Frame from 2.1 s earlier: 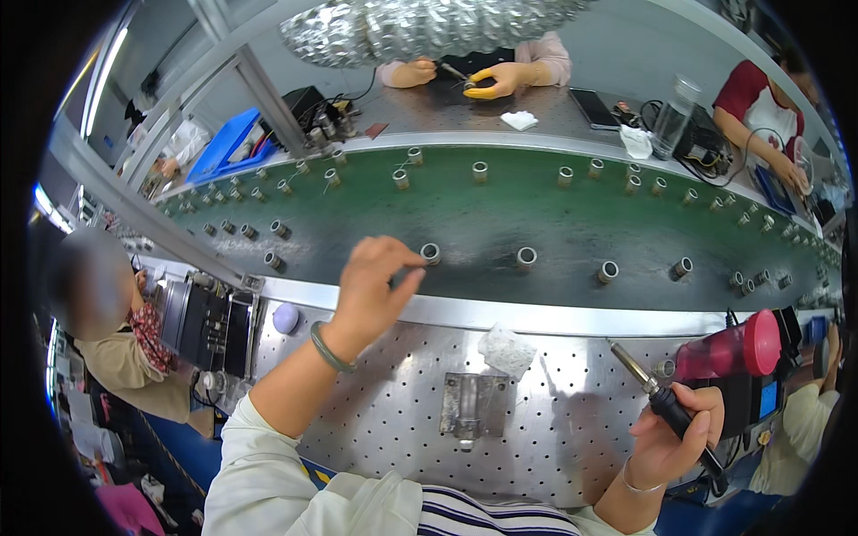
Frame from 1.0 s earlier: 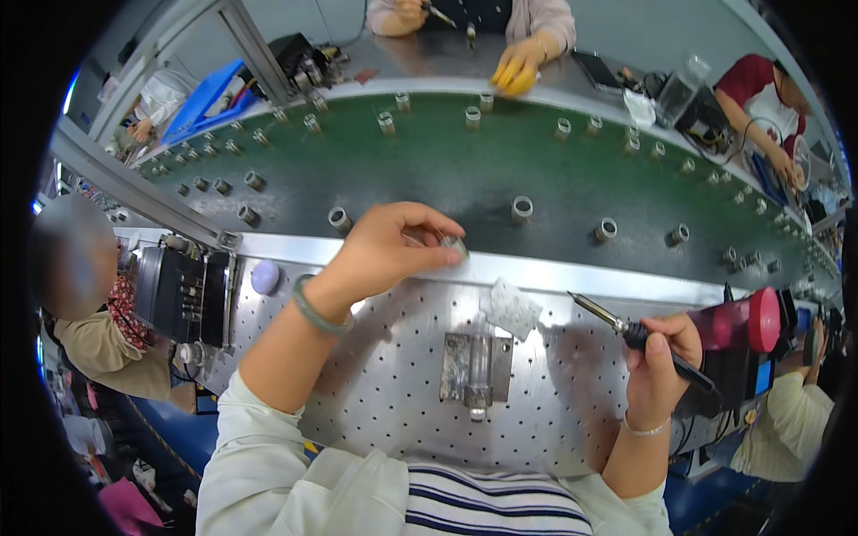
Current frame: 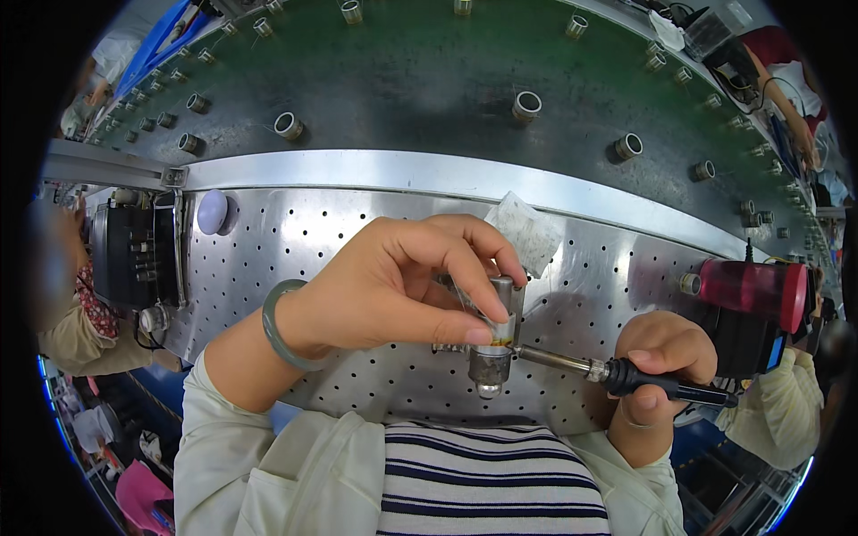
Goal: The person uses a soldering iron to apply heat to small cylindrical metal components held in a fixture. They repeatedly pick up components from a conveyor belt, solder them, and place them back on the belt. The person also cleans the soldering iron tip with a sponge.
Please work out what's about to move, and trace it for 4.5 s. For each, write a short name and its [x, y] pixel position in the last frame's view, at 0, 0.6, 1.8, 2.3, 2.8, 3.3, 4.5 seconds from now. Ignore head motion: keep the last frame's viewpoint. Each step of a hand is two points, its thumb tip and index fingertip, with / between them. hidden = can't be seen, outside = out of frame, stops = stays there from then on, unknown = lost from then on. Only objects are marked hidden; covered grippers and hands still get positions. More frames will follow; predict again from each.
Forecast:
left hand: [480, 342]/[494, 316] [479, 352]/[482, 331] [488, 335]/[532, 240] [488, 347]/[531, 243] [483, 344]/[528, 248] [484, 344]/[528, 246] [505, 345]/[539, 245]
right hand: [620, 401]/[638, 360] [617, 402]/[637, 358] [620, 397]/[637, 355] [624, 400]/[643, 359] [642, 386]/[653, 344] stops

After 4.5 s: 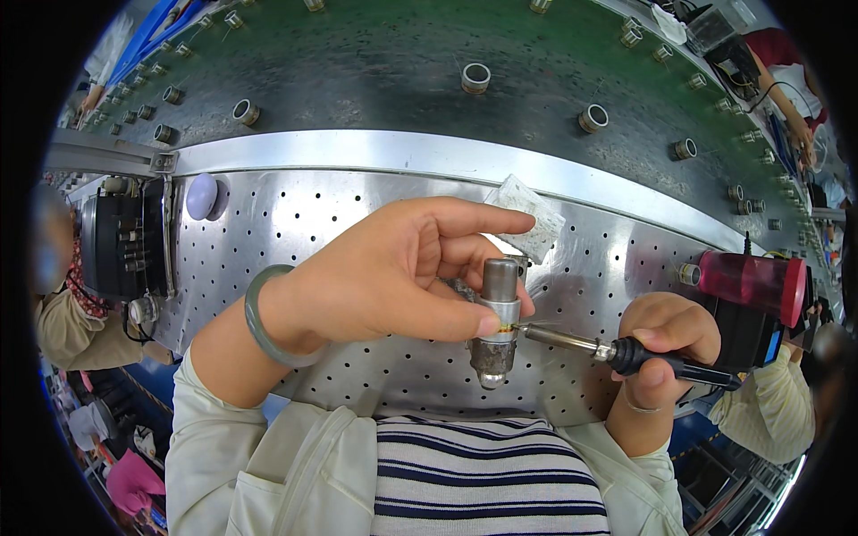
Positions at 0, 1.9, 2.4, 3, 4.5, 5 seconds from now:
black-handled soldering iron: [627, 355] hidden [641, 279] [633, 272] [639, 320] [610, 351]
small metal cylinder: [500, 315] [193, 81] stops
small metal cylinder: [476, 78] [476, 78] [476, 78] [395, 85] [328, 103] [328, 103]
small metal cylinder: [594, 118] [594, 118] [594, 118] [594, 118] [480, 318] [482, 312]
left hand: [492, 329]/[527, 225] [437, 129]/[406, 161] [411, 154]/[375, 204] [406, 99]/[409, 76] [461, 335]/[509, 267] [464, 324]/[489, 289]
right hand: [636, 371]/[646, 334] [656, 248]/[651, 233] [666, 270]/[660, 277] [651, 260]/[651, 273] [662, 319]/[653, 305] [619, 363]/[626, 332]

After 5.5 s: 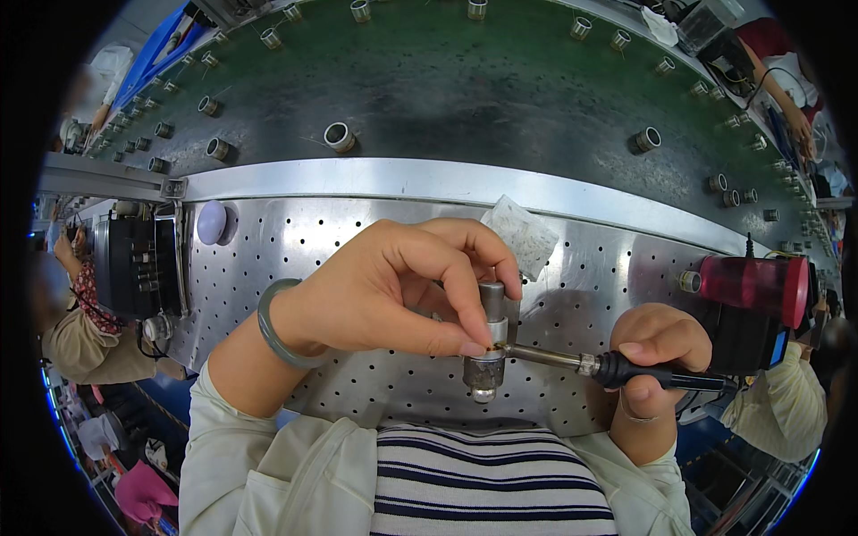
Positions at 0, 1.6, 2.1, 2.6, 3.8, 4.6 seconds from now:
left hand: [467, 360]/[476, 336] [474, 350]/[519, 252] [476, 350]/[516, 249] [476, 351]/[516, 250] [474, 344]/[513, 246] [491, 343]/[521, 247]

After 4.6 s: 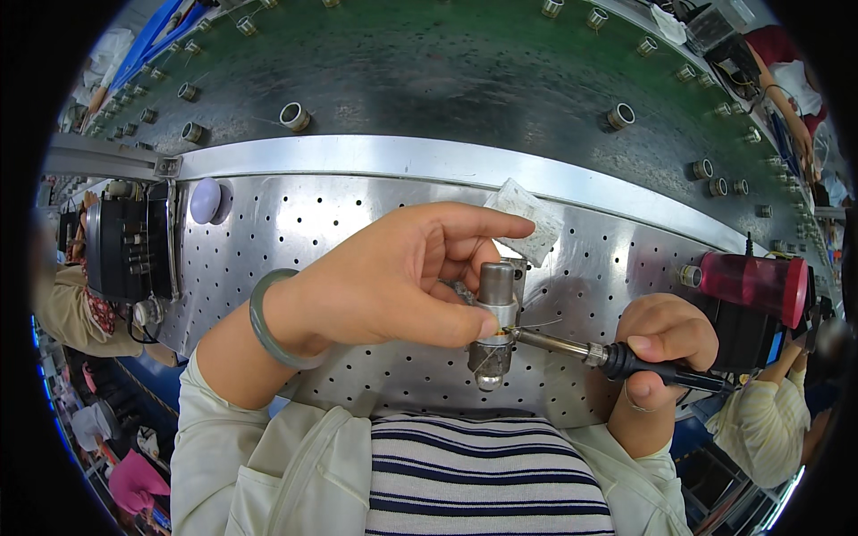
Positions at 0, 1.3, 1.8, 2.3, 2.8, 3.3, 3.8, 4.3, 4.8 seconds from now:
black-handled soldering iron: [618, 360] [617, 351] [612, 363] [658, 338] [654, 317] [642, 306] [631, 296] [598, 307] [607, 342]
small metal cylinder: [497, 318] [489, 315] [488, 319] [485, 210] [288, 104] [222, 79] stops
small metal cylinder: [619, 117] [619, 117] [619, 117] [619, 117] [619, 117] [619, 117] [619, 117] [619, 117] [471, 119]
left hand: [489, 331]/[522, 232] [481, 332]/[529, 251] [484, 337]/[530, 249] [466, 219]/[499, 153] [255, 59]/[238, 48] unknown
right hand: [614, 390]/[637, 347] [624, 371]/[638, 334] [611, 382]/[630, 347] [684, 353]/[679, 320] [680, 330]/[672, 307] [652, 289]/[651, 282] [649, 298]/[653, 292] [593, 313]/[608, 296] [594, 349]/[620, 332]

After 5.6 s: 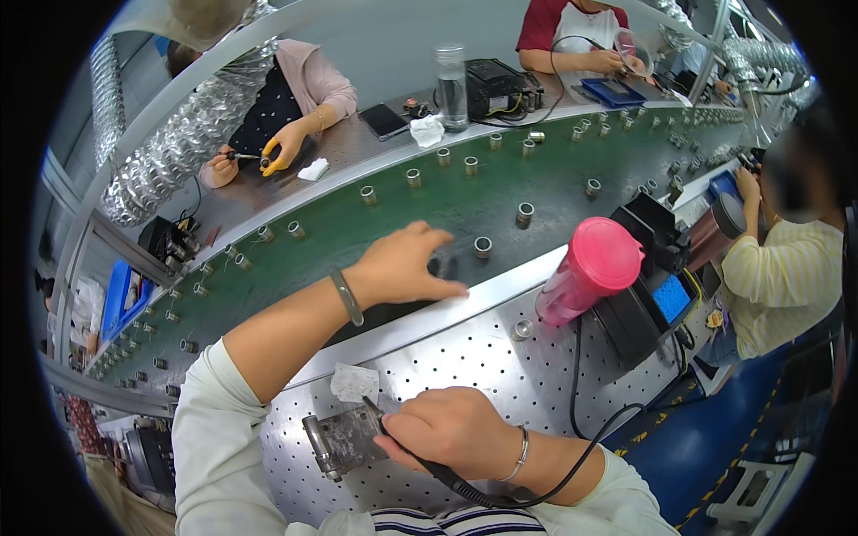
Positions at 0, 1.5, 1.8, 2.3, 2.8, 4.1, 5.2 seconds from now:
black-handled soldering iron: [393, 433] [382, 420] [404, 426] [425, 358] [427, 350] [397, 365] [398, 366]
small metal cylinder: [437, 265] hidden hidden [362, 321] stops
left hand: [459, 296]/[451, 243] [713, 306]/[727, 300] [498, 349]/[528, 321] [299, 405]/[303, 419] [310, 351]/[320, 374] [323, 361]/[318, 387] [325, 361]/[316, 387]
right hand: [391, 436]/[404, 427] [382, 411]/[386, 405] [376, 412]/[392, 411] [417, 353]/[425, 354] [431, 343]/[442, 348] [435, 377]/[442, 369] [427, 370]/[440, 368]

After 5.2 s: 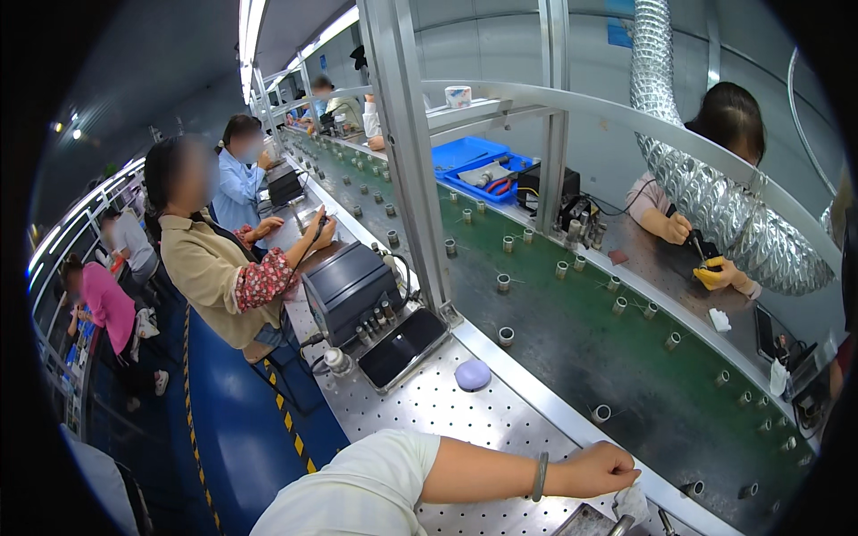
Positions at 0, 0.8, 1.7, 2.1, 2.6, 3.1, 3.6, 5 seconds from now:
black-handled soldering iron: [666, 524] outside outside outside outside stops
left hand: [637, 471]/[604, 474] [620, 471]/[589, 478] [616, 474]/[584, 476] [617, 477]/[585, 479] [615, 483]/[588, 477] [606, 484]/[585, 473] [600, 473]/[585, 466] [606, 481]/[586, 473]

